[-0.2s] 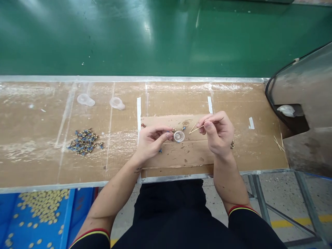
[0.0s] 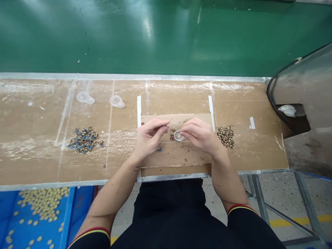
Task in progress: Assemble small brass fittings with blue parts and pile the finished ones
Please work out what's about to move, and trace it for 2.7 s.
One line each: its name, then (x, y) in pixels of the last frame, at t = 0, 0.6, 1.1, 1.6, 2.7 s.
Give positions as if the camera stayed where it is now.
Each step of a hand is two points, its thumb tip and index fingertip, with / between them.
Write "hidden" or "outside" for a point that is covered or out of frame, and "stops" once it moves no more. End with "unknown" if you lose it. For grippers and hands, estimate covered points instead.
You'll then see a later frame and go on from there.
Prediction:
wooden toothpick: (180, 133) (177, 136) (190, 131) (186, 134) (192, 132)
small blue part: (168, 126) (166, 125) (177, 133) (177, 135) (175, 135)
left hand: (169, 127)/(170, 123) (168, 124)/(166, 124) (177, 134)/(178, 134) (179, 136)/(177, 136) (177, 137)/(175, 136)
right hand: (180, 132)/(180, 135) (177, 134)/(176, 138) (203, 127)/(199, 128) (198, 131)/(194, 130) (196, 129)/(192, 130)

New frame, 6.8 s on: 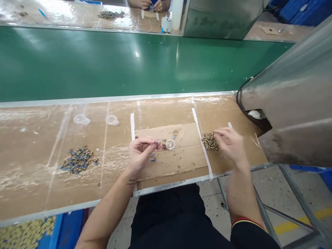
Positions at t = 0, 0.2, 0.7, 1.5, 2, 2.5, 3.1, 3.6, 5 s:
small blue part: (156, 144) (158, 143) (158, 143) (159, 142) (161, 143) (162, 144) (160, 144) (163, 144) (162, 148)
small brass fitting: hidden hidden hidden (165, 138) (164, 141) (164, 144) (163, 144) (166, 143) (164, 148)
left hand: (158, 146)/(155, 144) (159, 145)/(155, 143) (160, 145)/(157, 143) (161, 143)/(158, 142) (163, 144)/(159, 143) (162, 145)/(162, 145) (161, 145)/(164, 149) (164, 147)/(162, 140) (162, 150)/(166, 147)

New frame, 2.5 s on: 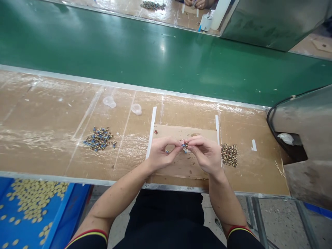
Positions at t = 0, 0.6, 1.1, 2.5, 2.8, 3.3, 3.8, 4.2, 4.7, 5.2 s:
left hand: (183, 146)/(184, 147) (182, 146)/(185, 150) (185, 149)/(185, 141) (184, 151)/(189, 150) (184, 151)/(189, 151) (186, 152)/(187, 148) (185, 151)/(189, 147) stops

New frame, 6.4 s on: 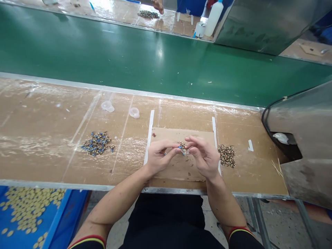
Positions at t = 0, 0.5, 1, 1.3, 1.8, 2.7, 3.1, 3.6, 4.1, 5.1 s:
small blue part: (181, 147) (150, 142) hidden hidden hidden hidden hidden hidden hidden hidden
small brass fitting: (184, 147) (152, 141) hidden hidden hidden hidden hidden hidden hidden hidden
handful of brass fittings: hidden hidden hidden hidden hidden hidden hidden hidden (223, 149) (251, 150)
left hand: (182, 149)/(181, 148) (149, 143)/(150, 144) (105, 146)/(106, 152) (148, 154)/(158, 154) (160, 157)/(163, 161) (162, 151)/(163, 154) (164, 153)/(165, 155) (162, 155)/(164, 153) stops
right hand: (190, 148)/(186, 138) (204, 141)/(202, 139) (204, 141)/(206, 149) (194, 145)/(188, 142) (180, 152)/(179, 156) (184, 143)/(180, 143) (185, 141)/(184, 141) (226, 152)/(224, 146) (221, 152)/(217, 149) (254, 138)/(246, 148)

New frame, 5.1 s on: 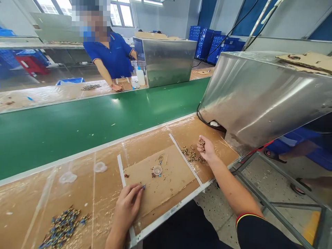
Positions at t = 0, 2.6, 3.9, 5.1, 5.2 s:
small blue part: (144, 186) (140, 187) (144, 174) (146, 171) (147, 171)
left hand: (141, 190)/(144, 188) (136, 199)/(143, 192) (142, 174)/(141, 178) (146, 171)/(146, 172) (147, 171)/(147, 172)
right hand: (197, 135)/(199, 143) (126, 69)/(128, 76) (158, 167)/(158, 170) (158, 167)/(159, 171) (160, 161)/(160, 165)

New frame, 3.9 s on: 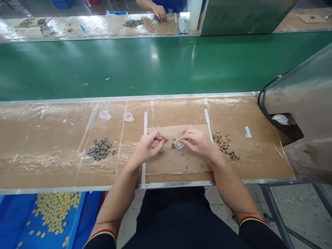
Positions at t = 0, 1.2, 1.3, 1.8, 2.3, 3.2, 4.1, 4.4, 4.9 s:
small blue part: (164, 140) (168, 138) (169, 139) (173, 144) (173, 144) (173, 144) (167, 144) (166, 143) (168, 145)
small brass fitting: hidden hidden hidden hidden hidden hidden hidden (218, 132) (216, 125)
left hand: (163, 140)/(161, 143) (167, 139)/(168, 140) (168, 140)/(168, 140) (173, 144)/(173, 145) (174, 145)/(172, 144) (174, 145)/(173, 144) (168, 145)/(166, 144) (167, 145)/(164, 145) (170, 146)/(167, 146)
right hand: (181, 140)/(179, 143) (181, 140)/(180, 144) (186, 136)/(184, 140) (189, 137)/(188, 139) (186, 140)/(185, 141) (187, 140)/(184, 141) (224, 129)/(222, 129) (220, 134)/(216, 132) (216, 128)/(218, 130)

